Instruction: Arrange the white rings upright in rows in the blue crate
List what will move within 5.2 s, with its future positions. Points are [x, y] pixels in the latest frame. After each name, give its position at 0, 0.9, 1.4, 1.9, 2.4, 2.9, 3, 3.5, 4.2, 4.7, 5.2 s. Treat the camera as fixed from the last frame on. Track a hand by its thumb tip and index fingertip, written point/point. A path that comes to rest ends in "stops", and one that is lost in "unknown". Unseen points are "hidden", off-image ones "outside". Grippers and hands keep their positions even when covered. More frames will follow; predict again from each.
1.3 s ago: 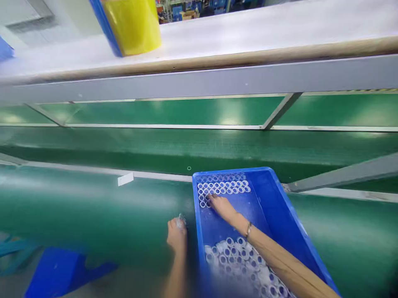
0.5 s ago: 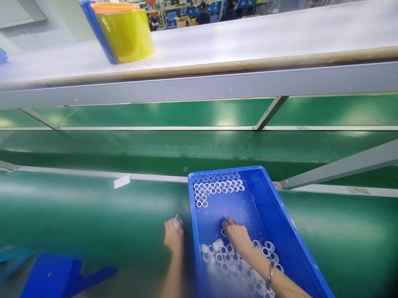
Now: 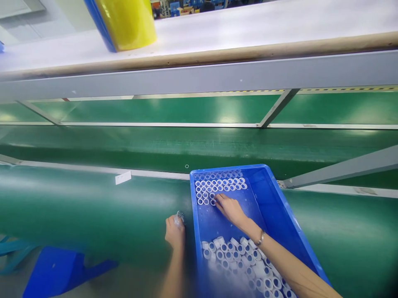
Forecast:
pair of white rings: hidden hidden [220, 225] [225, 219] [228, 222] [221, 204] [219, 199] stops
pair of white rings: hidden hidden hidden hidden hidden hidden hidden hidden [221, 218] [213, 238] [225, 198]
right hand: [218, 203]/[216, 201] [224, 242]/[221, 243] [224, 231]/[220, 224] [223, 222]/[223, 217] [223, 229]/[226, 223] [225, 206]/[220, 204] [222, 199]/[218, 198] [219, 245]/[218, 239] [224, 222]/[222, 219] [217, 238]/[214, 237] [225, 198]/[223, 197]

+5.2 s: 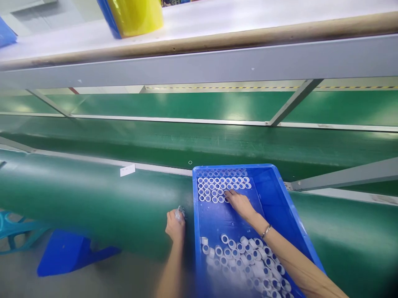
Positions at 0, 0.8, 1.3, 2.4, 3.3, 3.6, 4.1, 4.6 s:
pair of white rings: hidden [229, 229] [226, 232] [233, 196] stops
pair of white rings: hidden hidden hidden [250, 238] [247, 223] [249, 225] [239, 196] [240, 197]
right hand: [228, 196]/[226, 195] [230, 225]/[229, 225] [226, 234]/[228, 229] [250, 240]/[249, 235] [250, 223]/[248, 225] [255, 228]/[250, 224] [244, 198]/[238, 194] [243, 245]/[232, 247]

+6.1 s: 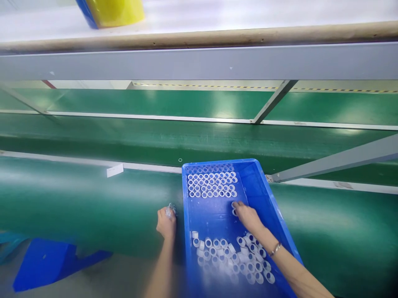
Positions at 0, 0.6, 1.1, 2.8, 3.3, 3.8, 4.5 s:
pair of white rings: [235, 209] [239, 189] stops
pair of white rings: hidden hidden [197, 230] [192, 204] stops
pair of white rings: hidden hidden hidden hidden hidden [198, 228] [199, 204]
right hand: [241, 210]/[235, 208] [227, 214]/[222, 213] [202, 231]/[200, 232] [205, 244]/[202, 242] unknown

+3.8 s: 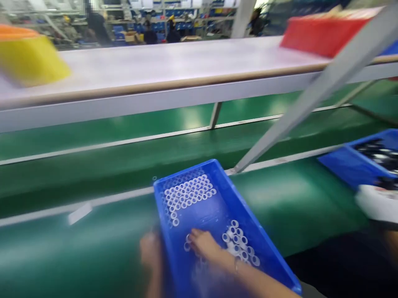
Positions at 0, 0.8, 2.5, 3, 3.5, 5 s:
pair of white rings: [188, 243] [183, 217] stops
pair of white rings: hidden hidden [203, 244] [193, 214] stops
pair of white rings: hidden hidden hidden hidden [217, 245] [196, 211]
right hand: [193, 242]/[192, 238] [189, 216]/[186, 216] [204, 246]/[202, 243] [197, 214]/[193, 214] [223, 244]/[219, 247] [215, 247]/[218, 242]

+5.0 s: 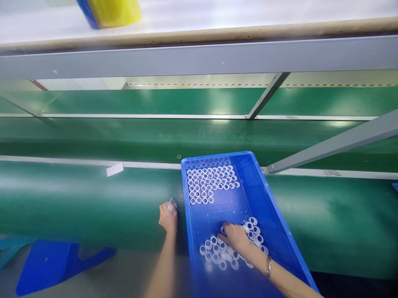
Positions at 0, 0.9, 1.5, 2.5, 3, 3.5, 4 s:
pair of white rings: [224, 229] [225, 230] [218, 201] [217, 197] stops
pair of white rings: hidden hidden hidden [222, 215] [223, 196] stops
right hand: [221, 233]/[225, 230] [228, 238]/[225, 237] [221, 202]/[218, 201] [227, 216]/[222, 214] [236, 210]/[235, 210] [246, 222]/[240, 216] [241, 221]/[236, 218]

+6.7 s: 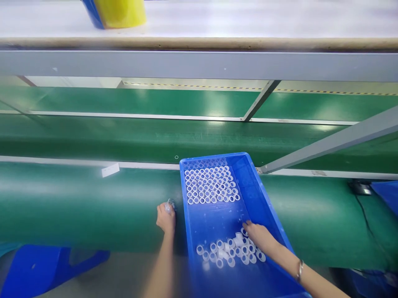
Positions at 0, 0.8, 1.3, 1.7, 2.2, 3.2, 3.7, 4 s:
pair of white rings: [245, 229] [244, 228] [210, 216] [194, 212] stops
pair of white rings: hidden hidden hidden hidden [204, 243] [198, 210] stops
pair of white rings: hidden hidden hidden hidden hidden [214, 250] [204, 210] [205, 210]
right hand: [253, 227]/[245, 226] [259, 232]/[244, 223] [214, 215]/[209, 214] [200, 215]/[196, 213] [209, 241]/[203, 242] [219, 249]/[213, 248] [212, 213]/[207, 212] unknown

